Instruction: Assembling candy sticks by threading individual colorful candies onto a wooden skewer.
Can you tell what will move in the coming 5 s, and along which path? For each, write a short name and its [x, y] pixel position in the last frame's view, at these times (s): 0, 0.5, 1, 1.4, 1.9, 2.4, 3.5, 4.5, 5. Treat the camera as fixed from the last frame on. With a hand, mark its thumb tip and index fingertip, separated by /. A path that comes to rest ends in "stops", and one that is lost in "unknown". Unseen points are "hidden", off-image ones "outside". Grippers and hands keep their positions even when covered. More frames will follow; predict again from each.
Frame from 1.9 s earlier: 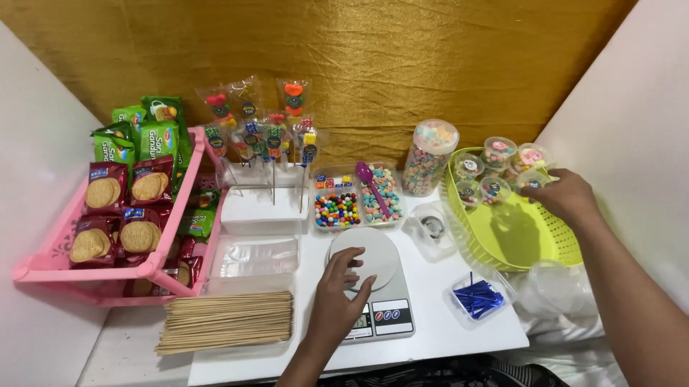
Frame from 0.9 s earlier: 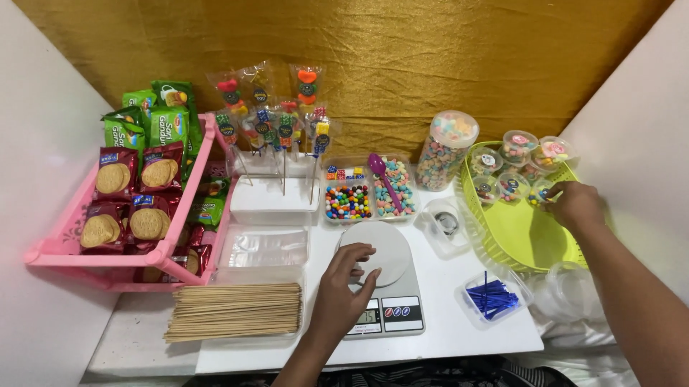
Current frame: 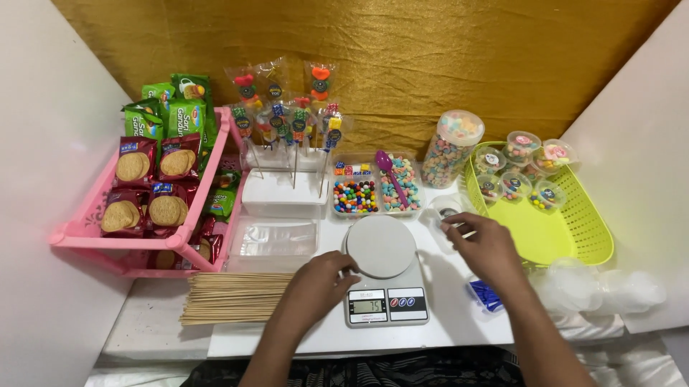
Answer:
wooden skewer: hidden hidden hidden hidden [264, 276] [268, 264] [350, 274] hidden hidden
left hand: [358, 279]/[358, 273] [262, 314]/[268, 289] [270, 284]/[245, 292] [268, 291]/[266, 296] [268, 289]/[264, 291] [266, 265]/[272, 266] [359, 275]/[357, 273] [254, 279]/[255, 281] [257, 280]/[256, 278]
right hand: [443, 228]/[443, 223] [413, 242]/[410, 244] [413, 241]/[409, 242] [410, 242]/[407, 243] [410, 243]/[405, 245] [409, 243]/[404, 244] [379, 266]/[369, 253] [409, 242]/[397, 240] [411, 241]/[402, 238]

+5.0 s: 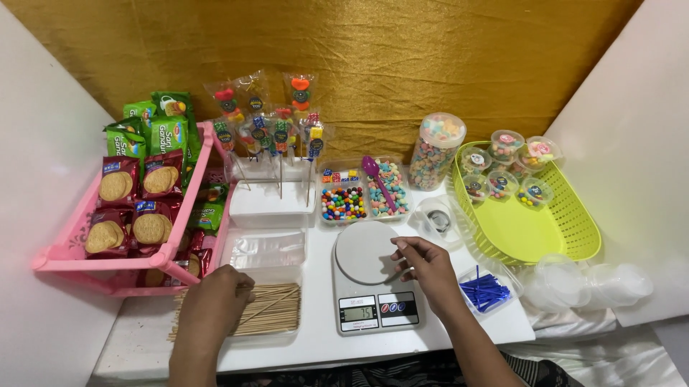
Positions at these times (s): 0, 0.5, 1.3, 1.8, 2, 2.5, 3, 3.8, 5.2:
wooden skewer: hidden hidden [274, 272] [393, 256] [401, 272] [414, 272] [413, 270] [412, 272] [406, 286]
left hand: [248, 291]/[248, 290] [243, 291]/[248, 300] [269, 276]/[276, 278] [356, 256]/[355, 256] [340, 212]/[340, 219] [335, 183]/[343, 179] [334, 178]/[339, 178] [338, 179]/[340, 180] [347, 219]/[344, 210]
right hand: [400, 245]/[392, 241] [398, 246]/[389, 244] [379, 259]/[369, 252] [400, 240]/[391, 252] [414, 236]/[403, 246] [409, 232]/[397, 240] [409, 230]/[397, 240] [407, 233]/[395, 240] [397, 246]/[386, 257]

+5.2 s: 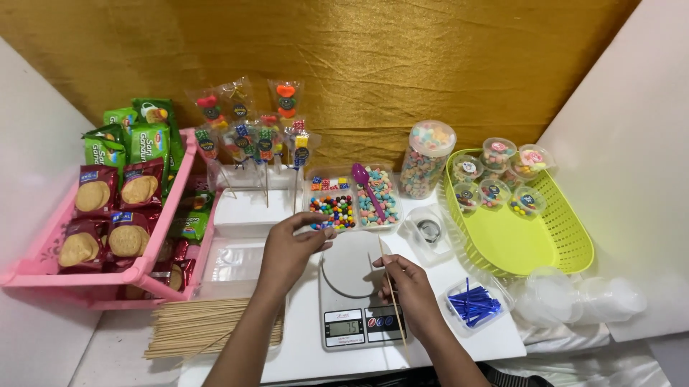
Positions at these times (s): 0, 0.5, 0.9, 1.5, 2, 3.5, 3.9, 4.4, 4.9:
wooden skewer: [393, 298] [396, 315] [379, 322] [379, 325] [379, 327] [381, 326] [376, 326] [378, 324] [375, 309]
blue dice-shaped candy: [326, 226] [335, 255] [344, 260] [343, 262] [348, 266] [360, 273] [352, 269] [356, 271] [362, 276]
left hand: [332, 229]/[330, 220] [331, 258]/[332, 250] [339, 262]/[342, 254] [336, 260]/[341, 256] [345, 264]/[346, 259] [362, 273]/[360, 266] [350, 267]/[349, 260] [356, 270]/[355, 263] [362, 274]/[360, 269]
right hand: [385, 257]/[373, 267] [381, 275]/[373, 290] [365, 295]/[357, 307] [362, 297]/[355, 309] [362, 297]/[356, 303] [364, 291]/[359, 299] stops

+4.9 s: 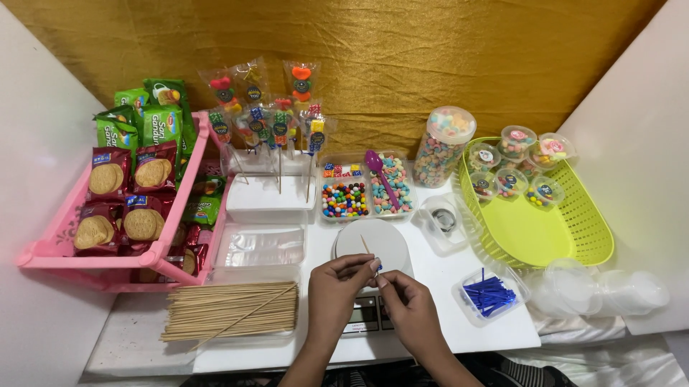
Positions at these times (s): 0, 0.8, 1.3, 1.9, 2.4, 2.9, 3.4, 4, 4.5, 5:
left hand: [379, 264]/[376, 258] [381, 265]/[379, 260] [381, 264]/[380, 260] [383, 267]/[382, 262] [384, 268]/[383, 263] [374, 258]/[378, 257] [369, 270]/[363, 255] [383, 269]/[383, 257] [386, 271]/[385, 258] [369, 255]/[365, 237]

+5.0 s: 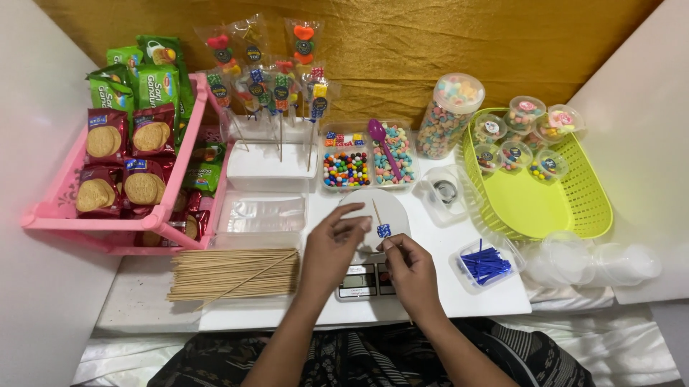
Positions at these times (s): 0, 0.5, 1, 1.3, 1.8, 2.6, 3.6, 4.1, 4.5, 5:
wooden skewer: [393, 262] [400, 250] [402, 243] [402, 244] [397, 252] [376, 270] [379, 270] stops
blue dice-shaped candy: [384, 230] [394, 220] [395, 215] [395, 215] [388, 223] [365, 246] [368, 245] stops
red dice-shaped candy: hidden hidden hidden hidden [368, 173] [349, 209] [358, 216] [365, 222] [369, 230] [366, 230]
left hand: [370, 223]/[366, 206] [332, 153]/[343, 148] [335, 146]/[342, 136] [333, 144]/[340, 136] [367, 173]/[371, 168] [344, 210]/[348, 202] [357, 216]/[358, 210] [365, 221]/[365, 213] [371, 228]/[370, 220] [348, 215]/[353, 208]
right hand: [386, 245]/[379, 256] [394, 233]/[387, 245] [398, 229]/[391, 240] [397, 229]/[390, 240] [390, 237]/[383, 248] [369, 258]/[362, 271] [372, 257]/[364, 270] [374, 254]/[367, 267] stops

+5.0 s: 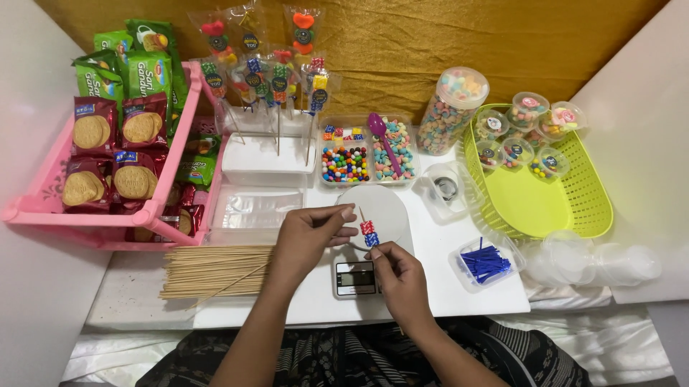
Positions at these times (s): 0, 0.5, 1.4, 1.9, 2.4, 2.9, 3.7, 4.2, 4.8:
wooden skewer: [382, 269] [385, 259] [394, 250] [394, 248] [391, 252] [391, 259] [379, 268] stops
blue dice-shaped candy: [371, 240] [378, 230] [386, 224] [385, 224] [383, 226] [383, 231] [367, 243] [364, 246] [369, 243]
red dice-shaped candy: [367, 228] [374, 219] [382, 212] [382, 212] [379, 214] [379, 218] [363, 232] [358, 235] [364, 231]
yellow dice-shaped candy: [356, 131] [356, 131] [356, 131] [357, 145] [358, 162] [359, 182] [348, 211] [350, 208] [359, 212]
left hand: [349, 213]/[353, 205] [344, 150]/[354, 141] [339, 136]/[343, 133] [349, 129]/[344, 128] [364, 120]/[337, 115] [358, 181]/[362, 172] [346, 207]/[352, 199] [349, 206]/[349, 200] [358, 209]/[358, 205]
right hand: [374, 252]/[367, 264] [380, 244]/[372, 255] [387, 237]/[379, 248] [387, 237]/[379, 247] [385, 239]/[377, 249] [385, 244]/[376, 255] [372, 255]/[365, 268] stops

